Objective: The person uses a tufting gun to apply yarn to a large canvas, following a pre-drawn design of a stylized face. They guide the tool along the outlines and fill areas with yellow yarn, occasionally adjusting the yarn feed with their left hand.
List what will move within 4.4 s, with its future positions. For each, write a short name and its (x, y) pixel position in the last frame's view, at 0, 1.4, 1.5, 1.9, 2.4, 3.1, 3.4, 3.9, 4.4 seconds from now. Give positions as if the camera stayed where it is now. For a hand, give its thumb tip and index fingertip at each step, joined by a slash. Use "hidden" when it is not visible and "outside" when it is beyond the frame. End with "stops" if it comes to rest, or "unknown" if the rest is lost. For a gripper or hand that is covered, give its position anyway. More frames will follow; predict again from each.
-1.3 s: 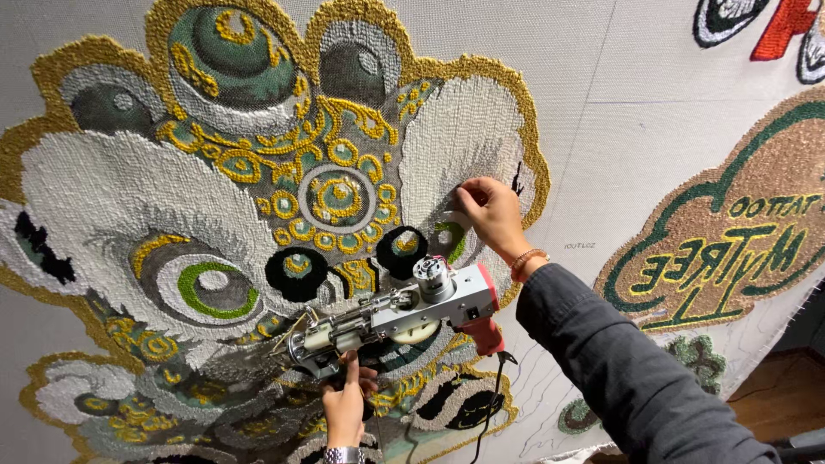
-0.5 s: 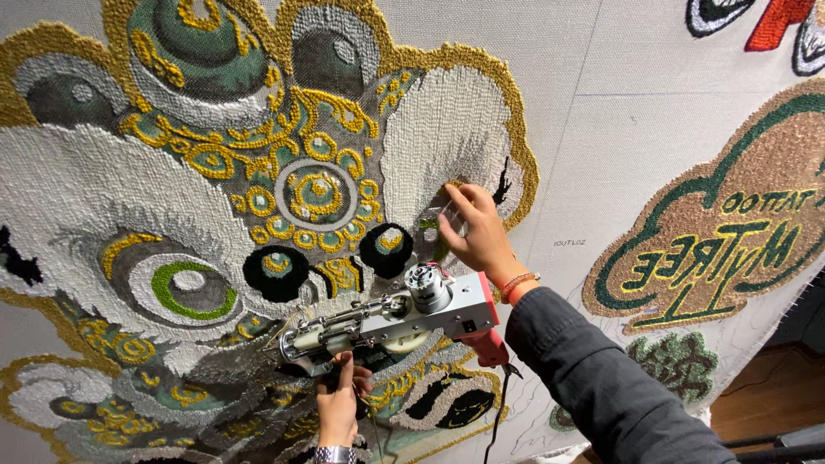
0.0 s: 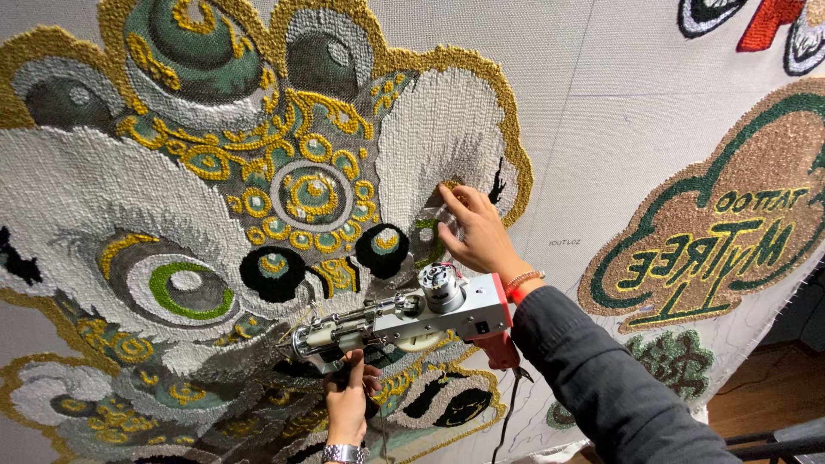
silver tufting gun with red handle: (419, 321) (583, 278) (590, 280) (603, 275) (592, 269) (586, 264) (564, 248) (534, 245) (534, 243)
yellow yarn strand: hidden (481, 383) (478, 383) (478, 376) (468, 373) (461, 370) (449, 372) (442, 397) hidden
left hand: (358, 356)/(367, 357) (483, 285)/(489, 286) (487, 288)/(490, 289) (497, 277)/(494, 284) (492, 268)/(481, 279) (488, 263)/(478, 270) (475, 245)/(468, 254) (444, 234)/(435, 240) (444, 230)/(432, 227)
right hand: (442, 227)/(442, 187) (629, 327)/(599, 340) (632, 329)/(602, 343) (641, 330)/(611, 345) (623, 320)/(594, 337) (608, 313)/(581, 329) (565, 302)/(553, 314) (518, 288)/(499, 300) (522, 284)/(505, 302)

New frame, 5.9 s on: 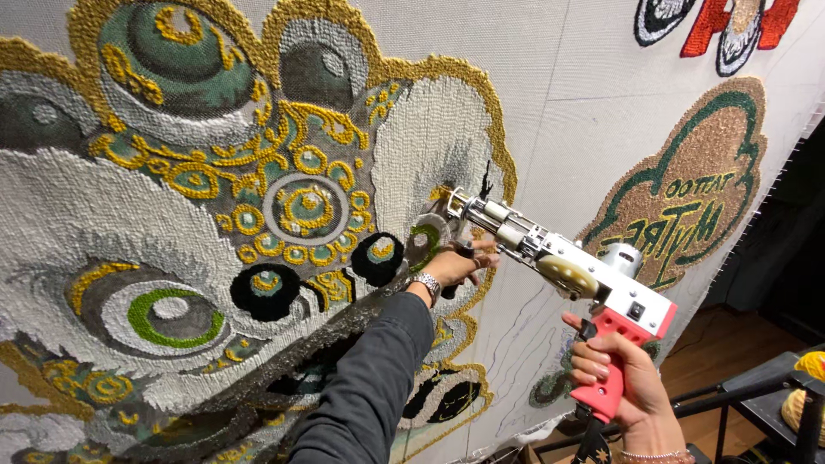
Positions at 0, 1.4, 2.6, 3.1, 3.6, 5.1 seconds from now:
silver tufting gun with red handle: (574, 262) (604, 282) (602, 280) (609, 280) (606, 278) (584, 258)
yellow yarn strand: (474, 342) (528, 327) (528, 334) (533, 334) (532, 336) (495, 370)
left hand: (496, 258)/(496, 252) (430, 212)/(443, 162) (432, 204)/(435, 175) (432, 206)/(434, 178) (428, 209)/(437, 147) (496, 277)/(494, 278)
right hand: (596, 342)/(565, 320) (606, 353)/(581, 331) (606, 354)/(579, 332) (612, 356)/(585, 334) (613, 357)/(586, 335) (616, 329)/(590, 319)

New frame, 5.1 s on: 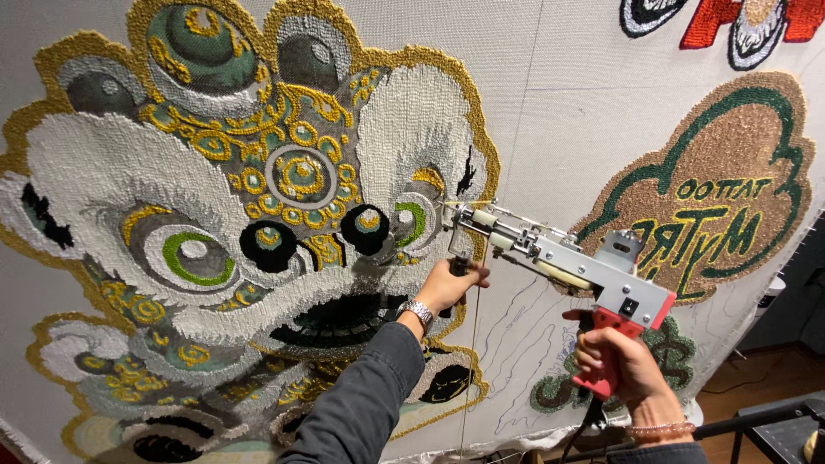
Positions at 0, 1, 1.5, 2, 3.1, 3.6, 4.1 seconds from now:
silver tufting gun with red handle: (572, 263) (574, 222) (544, 204) (516, 197) (506, 203) (504, 208) (508, 217)
yellow yarn strand: (470, 361) (473, 338) (467, 338) (464, 333) hidden hidden hidden
left hand: (483, 272)/(483, 274) (494, 241)/(481, 238) (463, 220)/(453, 230) (438, 210)/(436, 213) (434, 209)/(425, 203) (439, 212)/(426, 202) (443, 220)/(424, 203)
right hand: (593, 337)/(571, 325) (593, 291)/(577, 275) (562, 257)/(560, 247) (556, 236)/(557, 217) (539, 252)/(542, 228) (542, 253)/(545, 219) (542, 251)/(535, 206)

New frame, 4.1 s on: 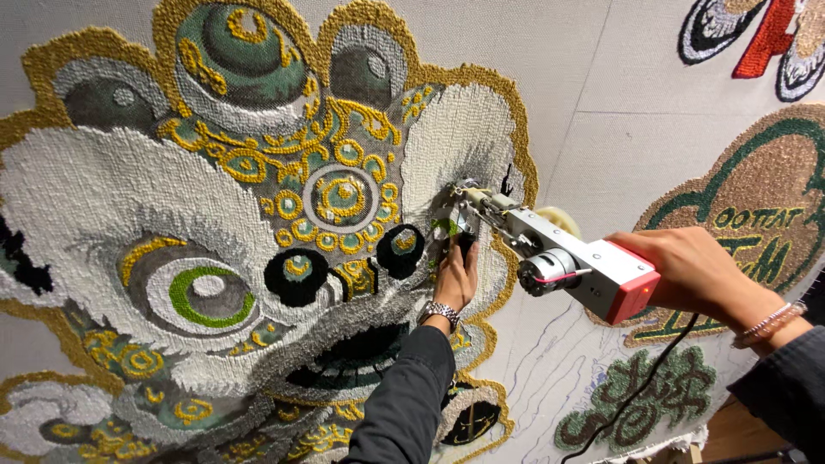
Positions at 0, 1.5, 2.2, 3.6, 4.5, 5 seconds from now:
silver tufting gun with red handle: (554, 247) (540, 313) (553, 339) (261, 323) (112, 443) (188, 404)
yellow yarn strand: hidden (452, 441) (475, 463) (482, 458) (474, 271) (339, 395)
left hand: (474, 249)/(449, 231) (460, 335)/(462, 328) (466, 361)/(471, 358) (199, 390)/(206, 382) outside outside
right hand: (611, 287)/(598, 238) (588, 373)/(562, 364) (608, 403)/(579, 399) (624, 438)/(634, 423) (507, 178)/(518, 174) (307, 459)/(296, 431)

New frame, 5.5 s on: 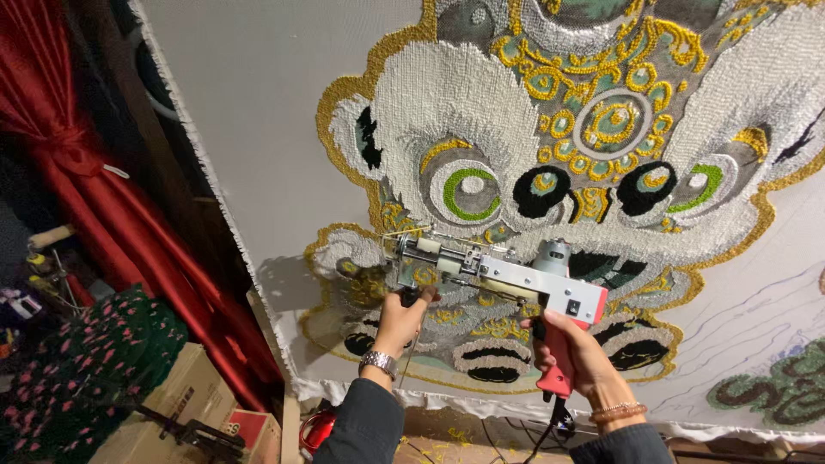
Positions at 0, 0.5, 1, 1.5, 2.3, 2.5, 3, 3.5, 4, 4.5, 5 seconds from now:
silver tufting gun with red handle: (513, 277) (531, 281) (521, 272) (516, 277) (500, 261) (494, 257) (512, 267) (539, 285) (530, 279) (506, 259) (490, 249)
yellow yarn strand: (404, 374) (440, 361) (406, 346) (414, 337) (409, 327) (415, 326) (414, 331) (427, 339) (421, 338) (423, 333) (424, 324)
left hand: (432, 289)/(427, 308) (446, 286)/(446, 282) (450, 253)/(449, 255) (450, 250)/(451, 254) (452, 244)/(451, 247) (451, 239)/(449, 242) (459, 245)/(459, 234) (472, 259)/(477, 260) (471, 254)/(475, 254) (464, 245)/(468, 244) (447, 225)/(429, 240)
right hand: (551, 313)/(525, 326) (553, 327)/(548, 339) (516, 316)/(516, 331) (498, 314)/(494, 321) (473, 297)/(483, 311) (460, 289)/(470, 309) (489, 308)/(494, 317) (526, 336)/(518, 338) (516, 320)/(513, 332) (477, 294)/(487, 308) (449, 288)/(455, 304)

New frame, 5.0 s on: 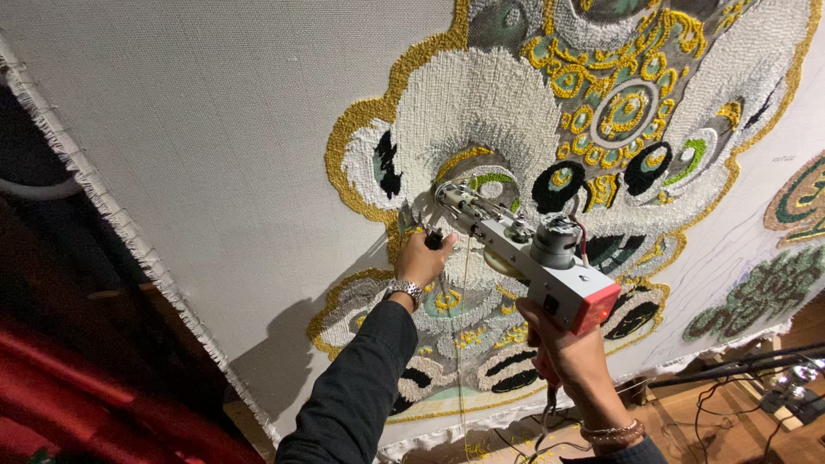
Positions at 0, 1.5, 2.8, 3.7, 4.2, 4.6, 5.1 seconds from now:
silver tufting gun with red handle: (526, 253) (512, 260) (584, 266) (545, 250) (534, 249) (537, 245) (538, 240)
yellow yarn strand: (462, 348) (454, 369) (480, 357) (466, 351) hidden hidden hidden
left hand: (455, 237)/(435, 258) (464, 243)/(463, 244) (503, 262)/(503, 264) (472, 247)/(451, 252) (461, 234)/(456, 249) (463, 228)/(458, 241) (466, 223)/(459, 242)
right hand: (525, 307)/(532, 320) (523, 328)/(532, 301) (610, 323)/(581, 327) (548, 303)/(552, 318) (537, 299)/(533, 312) (540, 296)/(539, 307) (543, 290)/(542, 303)

